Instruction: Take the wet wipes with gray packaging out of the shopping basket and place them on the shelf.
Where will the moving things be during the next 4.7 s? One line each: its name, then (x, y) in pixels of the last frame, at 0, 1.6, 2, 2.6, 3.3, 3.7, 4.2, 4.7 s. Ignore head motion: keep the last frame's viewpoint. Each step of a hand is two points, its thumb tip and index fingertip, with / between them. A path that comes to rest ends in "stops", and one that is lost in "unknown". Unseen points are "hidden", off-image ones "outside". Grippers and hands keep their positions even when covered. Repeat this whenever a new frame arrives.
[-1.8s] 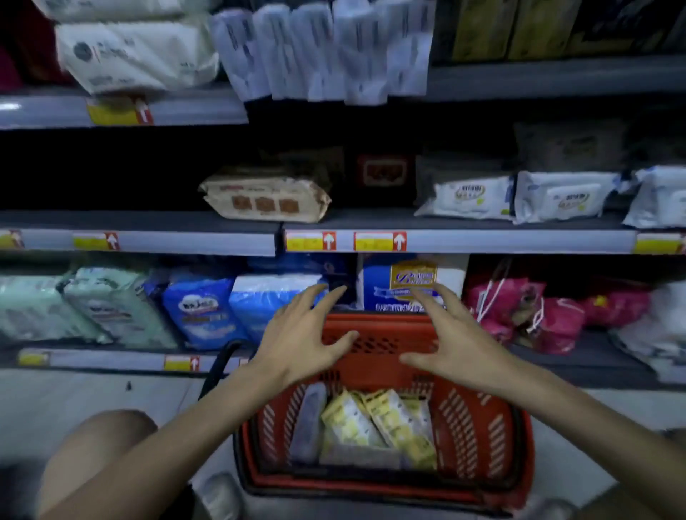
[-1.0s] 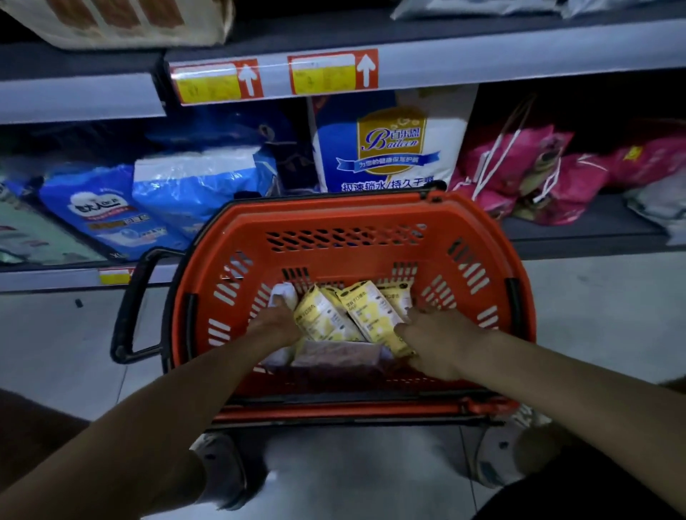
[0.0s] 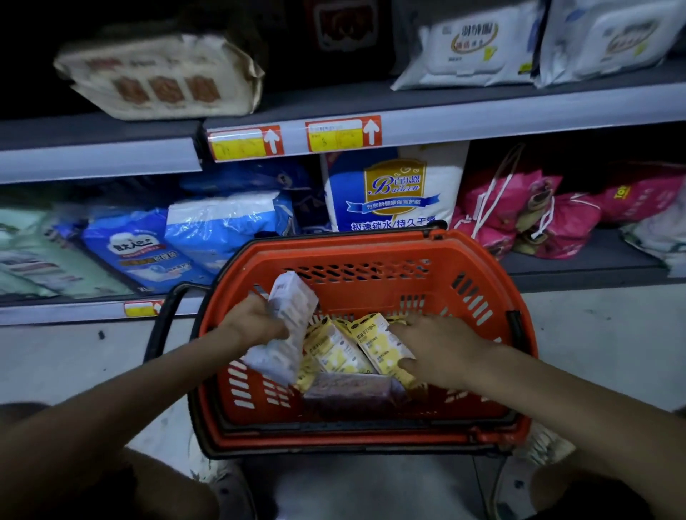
gray wet wipes pack: (282, 328) (360, 268) (380, 258) (359, 243) (63, 39) hidden hidden hidden
left hand: (286, 332)/(273, 331) (341, 271)/(356, 272) (349, 279)/(364, 249) (344, 250)/(358, 234) (107, 127)/(191, 117) unknown
right hand: (399, 358)/(394, 329) (387, 273)/(370, 245) (405, 244)/(382, 249) (389, 240)/(365, 230) (200, 247)/(184, 29) unknown

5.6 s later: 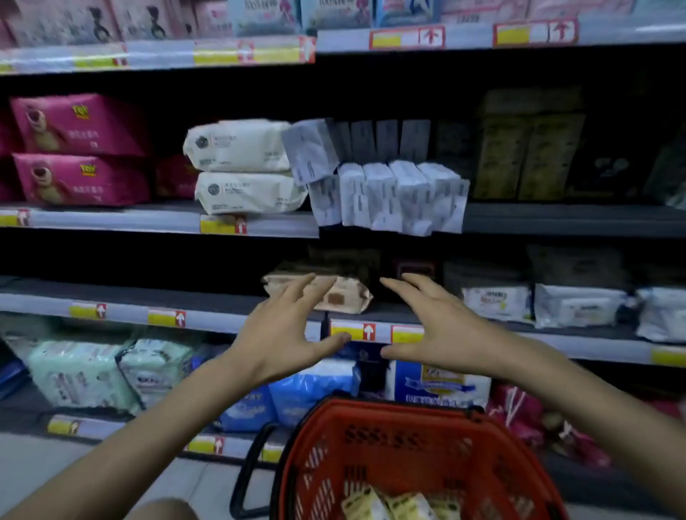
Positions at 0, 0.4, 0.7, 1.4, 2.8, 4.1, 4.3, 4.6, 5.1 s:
gray wet wipes pack: outside outside outside outside (411, 428) (408, 417) (407, 415) (417, 400) (431, 395)
left hand: (351, 332)/(334, 270) (385, 459)/(369, 405) outside/(394, 491) outside (352, 400)/(377, 432) unknown
right hand: (377, 351)/(381, 272) (434, 482)/(427, 410) outside/(445, 512) outside (433, 469)/(426, 431) unknown

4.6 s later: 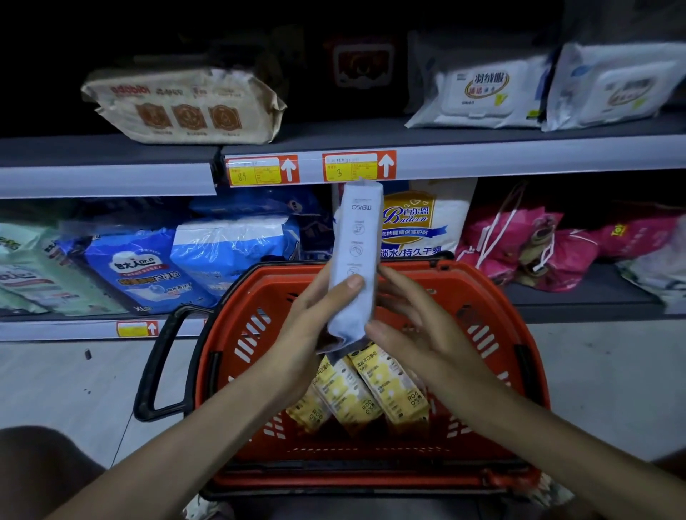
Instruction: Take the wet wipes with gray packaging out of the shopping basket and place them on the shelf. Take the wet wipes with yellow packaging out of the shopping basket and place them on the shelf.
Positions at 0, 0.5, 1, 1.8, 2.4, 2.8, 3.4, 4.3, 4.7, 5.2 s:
gray wet wipes pack: (355, 263) (372, 254) (293, 108) hidden hidden outside outside outside hidden hidden
left hand: (361, 283)/(364, 255) (349, 268)/(365, 230) (251, 253)/(252, 104) unknown
right hand: (366, 328)/(374, 262) (384, 346)/(401, 246) (339, 273)/(352, 94) unknown

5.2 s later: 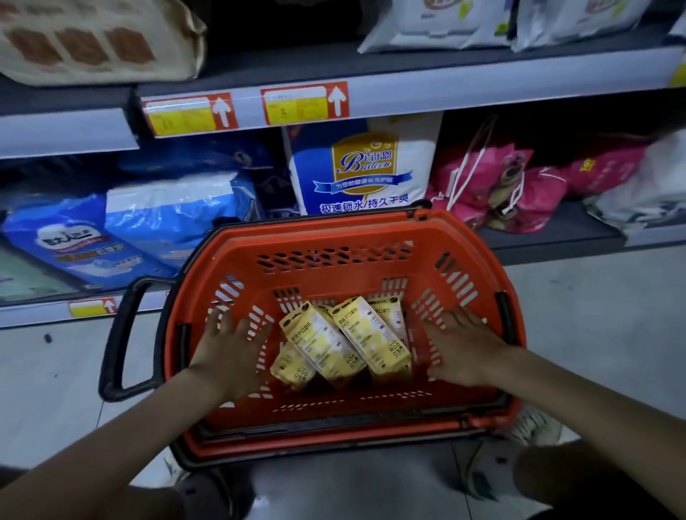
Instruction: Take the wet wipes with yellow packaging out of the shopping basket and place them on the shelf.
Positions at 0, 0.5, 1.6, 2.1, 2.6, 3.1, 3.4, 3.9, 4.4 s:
yellow wet wipes pack: (322, 342) (322, 342) (388, 342) (392, 345) (401, 342) (429, 257) (430, 243) (502, 230) (553, 200)
left hand: (272, 369)/(269, 316) (302, 357)/(295, 319) (387, 346)/(356, 298) (392, 347)/(371, 322) (409, 350)/(387, 307) (437, 261)/(410, 230) (444, 242)/(432, 234) (424, 171)/(453, 208) (490, 228)/(490, 201)
right hand: (423, 365)/(421, 309) (477, 380)/(477, 328) (501, 397)/(495, 352) (500, 406)/(491, 372) (504, 401)/(495, 378) (442, 320)/(455, 243) (417, 314)/(483, 215) (505, 264)/(495, 237) (563, 240)/(522, 218)

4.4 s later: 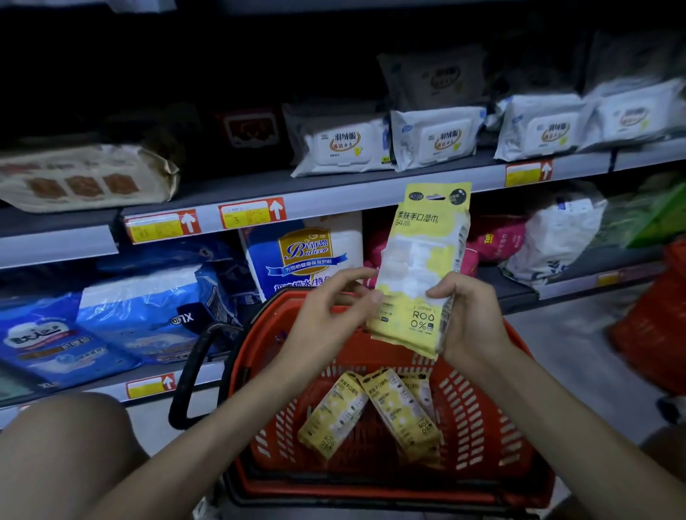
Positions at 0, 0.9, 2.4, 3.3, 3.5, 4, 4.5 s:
yellow wet wipes pack: (420, 268) (369, 114) outside outside stops
yellow wet wipes pack: (402, 412) (402, 412) (402, 412) (402, 412) (402, 412) (402, 412) (411, 397)
left hand: (377, 291)/(378, 272) (385, 156)/(388, 144) outside (397, 273)/(380, 221) (385, 341)/(371, 295) (397, 411)/(375, 402) (420, 399)/(385, 404)
right hand: (427, 294)/(405, 282) (420, 165)/(456, 66) outside (420, 299)/(440, 226) (415, 367)/(422, 303) (442, 428)/(421, 392) (450, 413)/(435, 388)

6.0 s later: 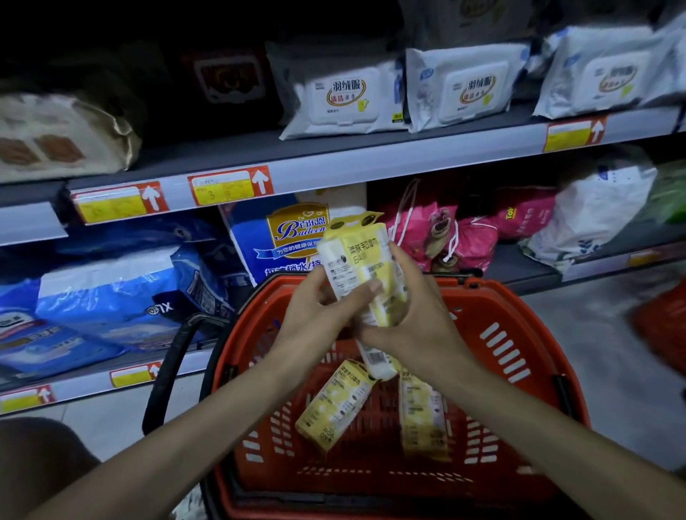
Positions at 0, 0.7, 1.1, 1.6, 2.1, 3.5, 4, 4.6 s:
yellow wet wipes pack: (364, 284) (434, 215) (512, 22) hidden outside outside outside hidden
left hand: (375, 286)/(364, 269) (352, 208)/(365, 212) (440, 63)/(443, 12) unknown
right hand: (351, 327)/(381, 238) (471, 220)/(418, 189) (493, 80)/outside unknown

